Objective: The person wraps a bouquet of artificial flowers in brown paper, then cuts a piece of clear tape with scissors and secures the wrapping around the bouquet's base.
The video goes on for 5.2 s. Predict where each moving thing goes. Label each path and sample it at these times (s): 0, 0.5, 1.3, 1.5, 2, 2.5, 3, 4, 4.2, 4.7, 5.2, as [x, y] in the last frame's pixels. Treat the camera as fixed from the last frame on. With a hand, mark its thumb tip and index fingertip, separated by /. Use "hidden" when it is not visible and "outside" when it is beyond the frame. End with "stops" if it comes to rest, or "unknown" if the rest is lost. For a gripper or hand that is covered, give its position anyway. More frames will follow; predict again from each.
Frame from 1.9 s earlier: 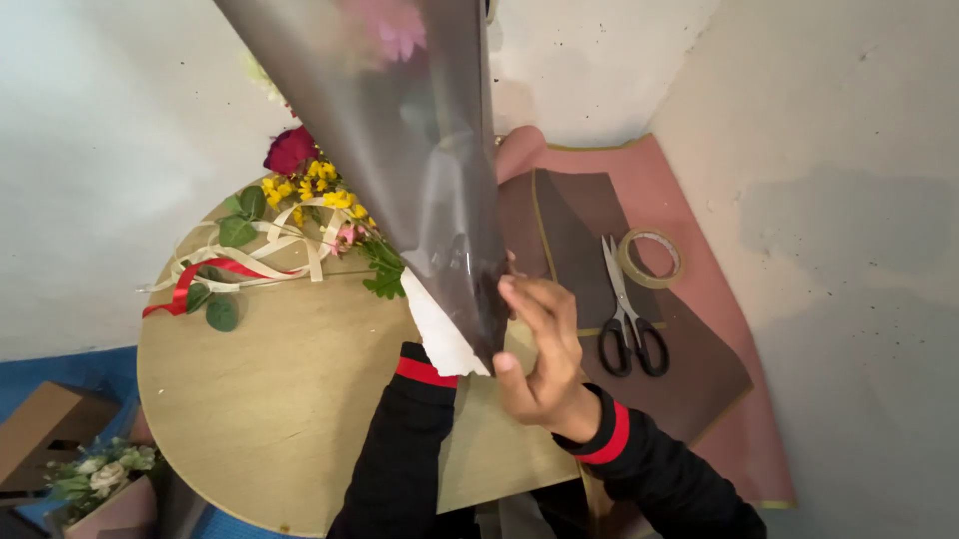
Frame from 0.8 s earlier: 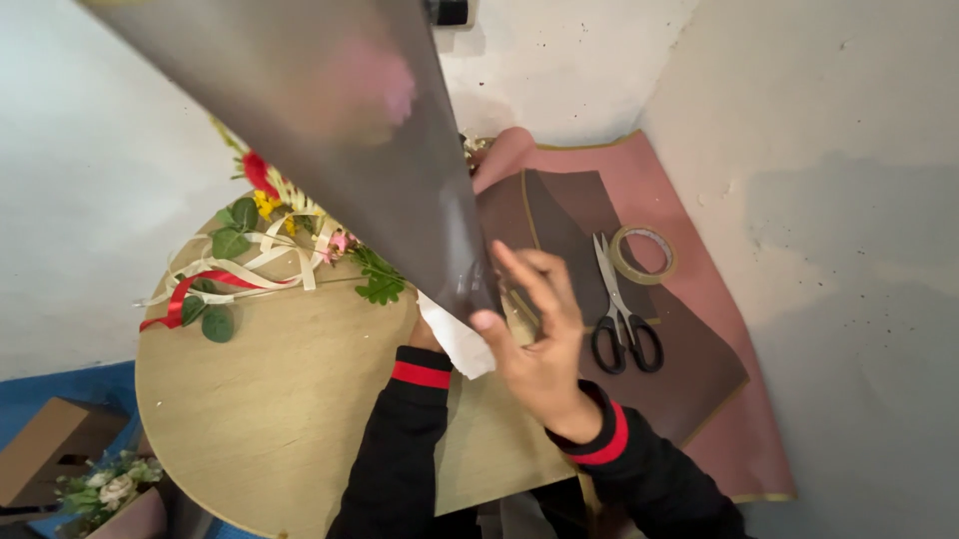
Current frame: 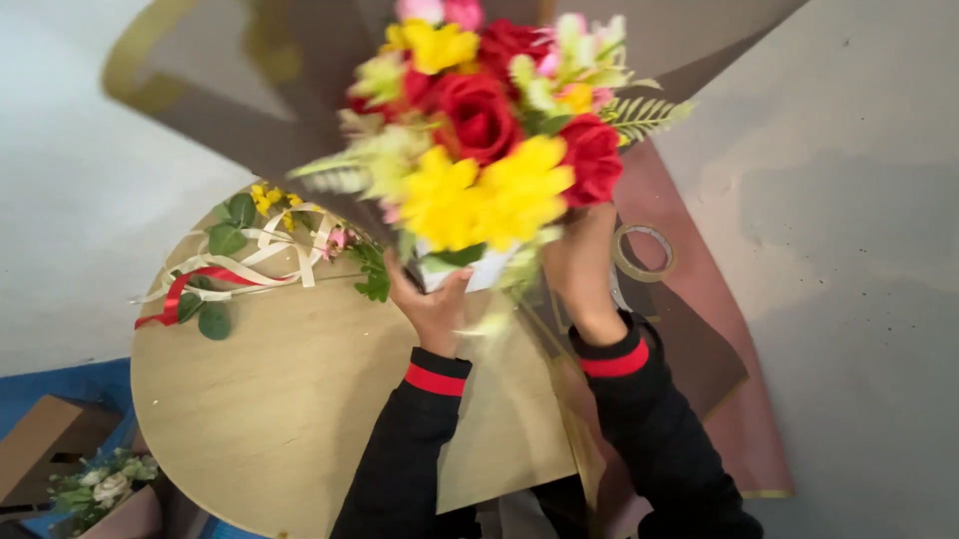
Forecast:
bouquet in brown paper with white foam base: [472, 150] [488, 151] [456, 224] [473, 298] [556, 226] [655, 151] [574, 209] [575, 187] stops
roll of clear tape: [643, 252] [643, 252] [643, 252] [643, 252] [643, 252] [643, 252] [643, 252] [450, 158] [442, 191] stops
left hand: [476, 269]/[418, 247] [479, 257]/[410, 238] [455, 337]/[388, 318] [478, 398]/[417, 384] [555, 302]/[512, 297] [651, 242]/[603, 224] [567, 255]/[530, 258] [345, 153]/[402, 113] [349, 137]/[410, 149] [361, 127]/[419, 158] [359, 138]/[409, 164]
right hand: [510, 207]/[517, 199] [504, 184]/[515, 159] [465, 370]/[500, 300] [490, 431]/[515, 364] [588, 313]/[616, 271] [675, 243]/[696, 214] [622, 260]/[638, 245] [502, 223]/[497, 205] [502, 228]/[491, 209] [493, 206]/[472, 179] [506, 210]/[483, 168]

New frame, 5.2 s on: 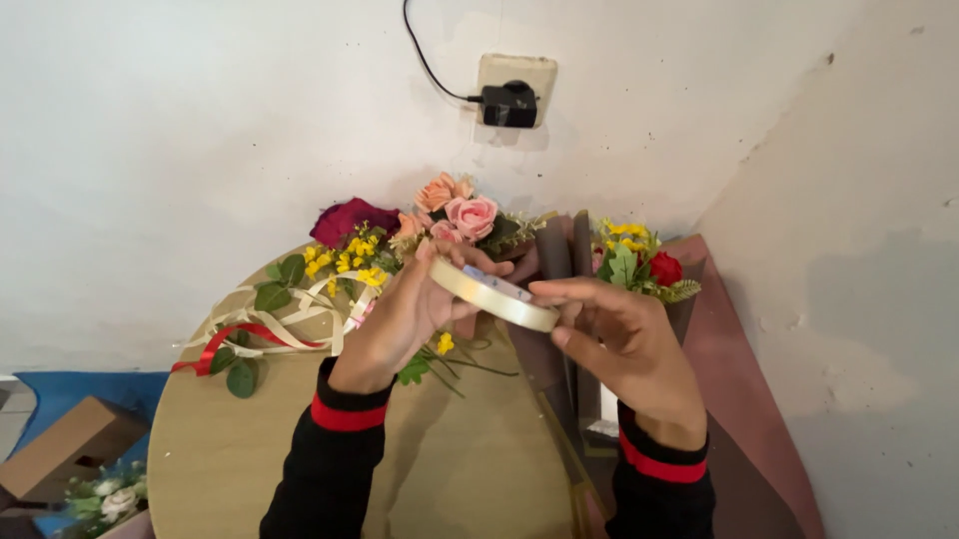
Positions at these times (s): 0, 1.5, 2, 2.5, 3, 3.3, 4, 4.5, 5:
roll of clear tape: [494, 295] [488, 284] [482, 277] [484, 289] [476, 297] [465, 297] [468, 296] stops
left hand: [421, 244]/[464, 268] [493, 325]/[489, 254] [478, 304]/[483, 278] [464, 299]/[478, 277] [435, 290]/[454, 272] [408, 276]/[437, 263] [448, 282]/[438, 277] [429, 276]/[430, 274] [452, 297]/[437, 282]
right hand: [553, 333]/[535, 290] [514, 308]/[511, 280] [519, 303]/[511, 273] [524, 300]/[510, 281] [531, 315]/[515, 296] [523, 327]/[511, 311] [506, 323]/[489, 302] [501, 329]/[489, 310] [510, 323]/[506, 304]

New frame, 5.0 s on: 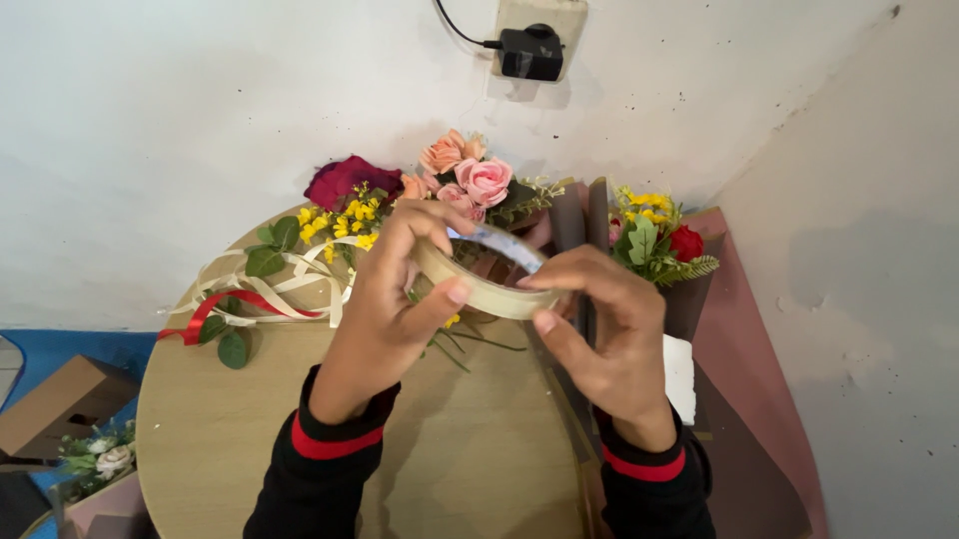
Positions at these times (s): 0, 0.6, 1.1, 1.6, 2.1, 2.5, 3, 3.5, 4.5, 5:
roll of clear tape: [487, 271] [520, 221] [527, 231] [412, 428] outside outside outside outside outside outside
black-handled scissors: hidden [676, 447] [676, 447] [676, 447] [676, 447] [676, 447] [676, 447] [667, 426] outside [592, 500]
left hand: [468, 278]/[449, 260] [531, 324]/[510, 296] [571, 334]/[539, 305] [462, 484]/[434, 476] outside outside outside outside outside outside/[472, 492]
right hand: [534, 309]/[527, 286] [589, 296]/[609, 257] [635, 286]/[625, 279] outside outside outside outside/[471, 519] [659, 456]/[691, 416] outside outside/[564, 488]

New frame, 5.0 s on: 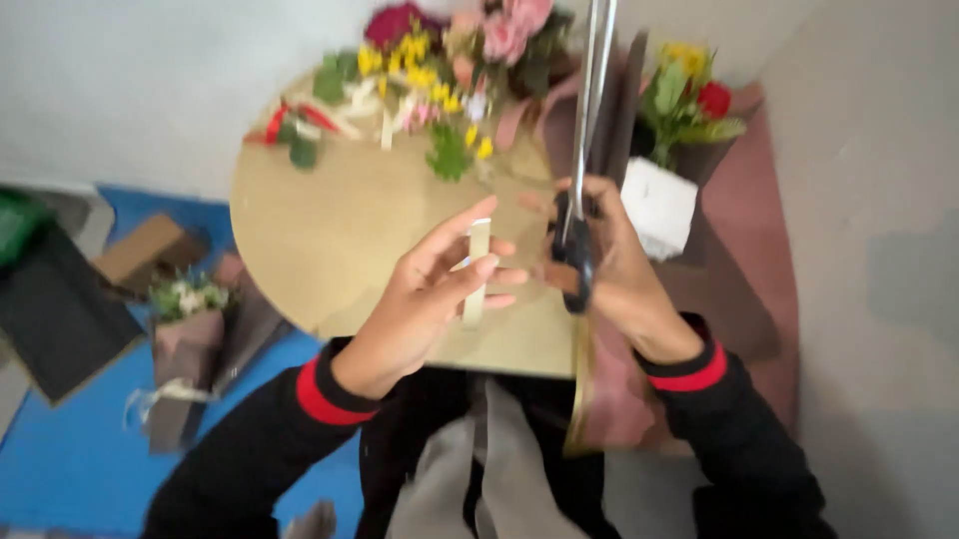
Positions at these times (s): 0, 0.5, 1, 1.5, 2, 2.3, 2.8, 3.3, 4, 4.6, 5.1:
roll of clear tape: [477, 271] [522, 117] [510, 110] [497, 104] [477, 243] [478, 266] [467, 270] [454, 266] [458, 258] [453, 253] [449, 256]
black-handled scissors: [578, 195] [548, 52] [538, 59] [526, 66] [482, 190] [483, 203] [623, 270] [560, 239] [565, 247] [556, 244] [552, 246]
cut strip of clear tape: hidden hidden hidden hidden hidden hidden hidden hidden [443, 237] [427, 382] [423, 390]
left hand: [486, 264]/[490, 203] [531, 52]/[546, 32] [512, 12]/outside [507, 15]/[516, 7] [489, 183]/[495, 172] [482, 208]/[482, 197] [476, 214]/[469, 212] [467, 217]/[457, 218] [449, 231]/[443, 216] [436, 380]/[438, 375] [419, 370]/[386, 316]
right hand: [536, 265]/[559, 199] [504, 106]/[524, 54] [506, 120]/[521, 66] [503, 125]/[510, 72] [477, 234]/[478, 190] [489, 250]/[495, 209] [636, 327]/[640, 263] [578, 291]/[578, 232] [587, 280]/[579, 245] [585, 276]/[577, 244] [573, 282]/[576, 245]

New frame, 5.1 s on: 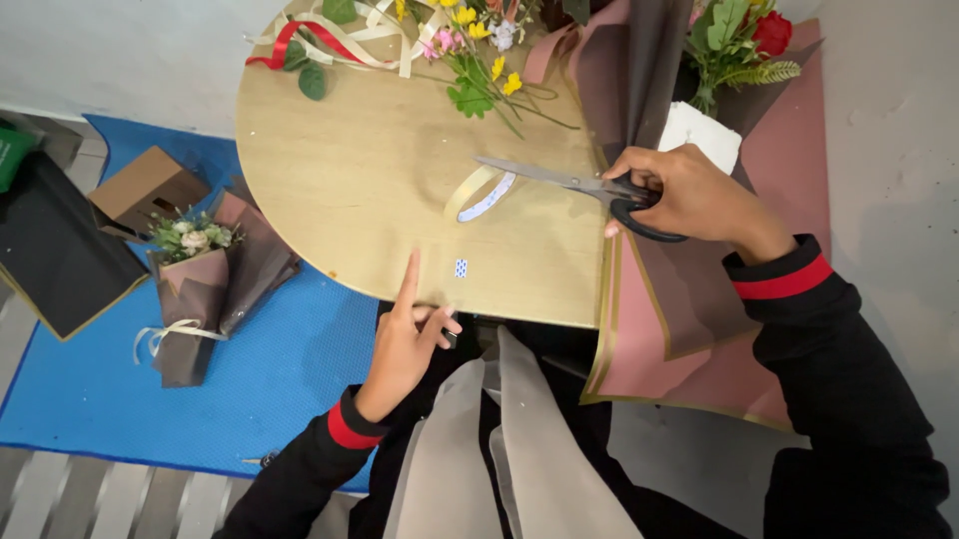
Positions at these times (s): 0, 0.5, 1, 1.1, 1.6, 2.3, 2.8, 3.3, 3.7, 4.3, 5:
roll of clear tape: [481, 192] [483, 191] [484, 193] [486, 192] [488, 192] [477, 208] [473, 216] [497, 194] [480, 196] [475, 206] [464, 214]
black-handled scissors: [593, 186] [596, 186] [594, 191] [598, 192] [601, 175] [486, 138] [469, 135] [492, 138] [620, 168] [554, 169] [554, 177]
left hand: [445, 309]/[412, 253] [451, 297]/[382, 258] [468, 202]/[455, 179] [488, 183]/[474, 165] [501, 170]/[497, 138] [482, 205]/[484, 177] [461, 176]/[457, 175] [483, 146]/[480, 146] [479, 139]/[475, 135] [457, 163]/[464, 151] [453, 166]/[457, 157]
right hand: [613, 226]/[619, 186] [615, 224]/[618, 185] [619, 225]/[614, 184] [615, 230]/[616, 190] [590, 218]/[599, 170] [482, 181]/[491, 129] [472, 176]/[481, 130] [493, 174]/[499, 139] [621, 223]/[631, 167] [587, 202]/[567, 149] [590, 199]/[569, 164]

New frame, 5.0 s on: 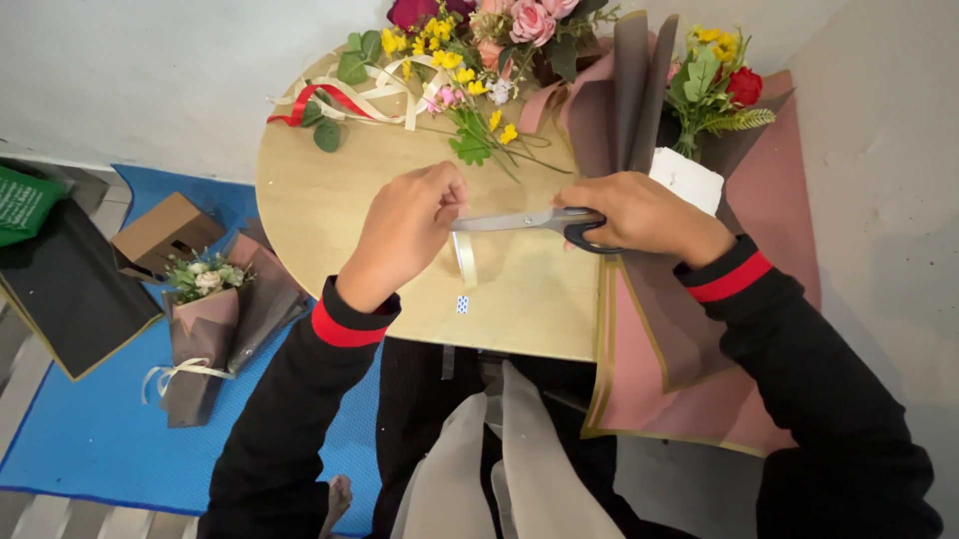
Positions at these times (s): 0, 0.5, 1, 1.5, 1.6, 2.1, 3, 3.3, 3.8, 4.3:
cut strip of clear tape: hidden [456, 217] [412, 339] [420, 339] [420, 338] [416, 333] [412, 334] hidden hidden hidden
left hand: [454, 211]/[458, 203] [456, 219]/[459, 205] [417, 335]/[432, 304] [424, 337]/[431, 303] [424, 338]/[428, 305] [422, 330]/[414, 291] [413, 372]/[417, 319] [420, 360]/[423, 326] [416, 354]/[418, 350] [422, 347]/[420, 342]

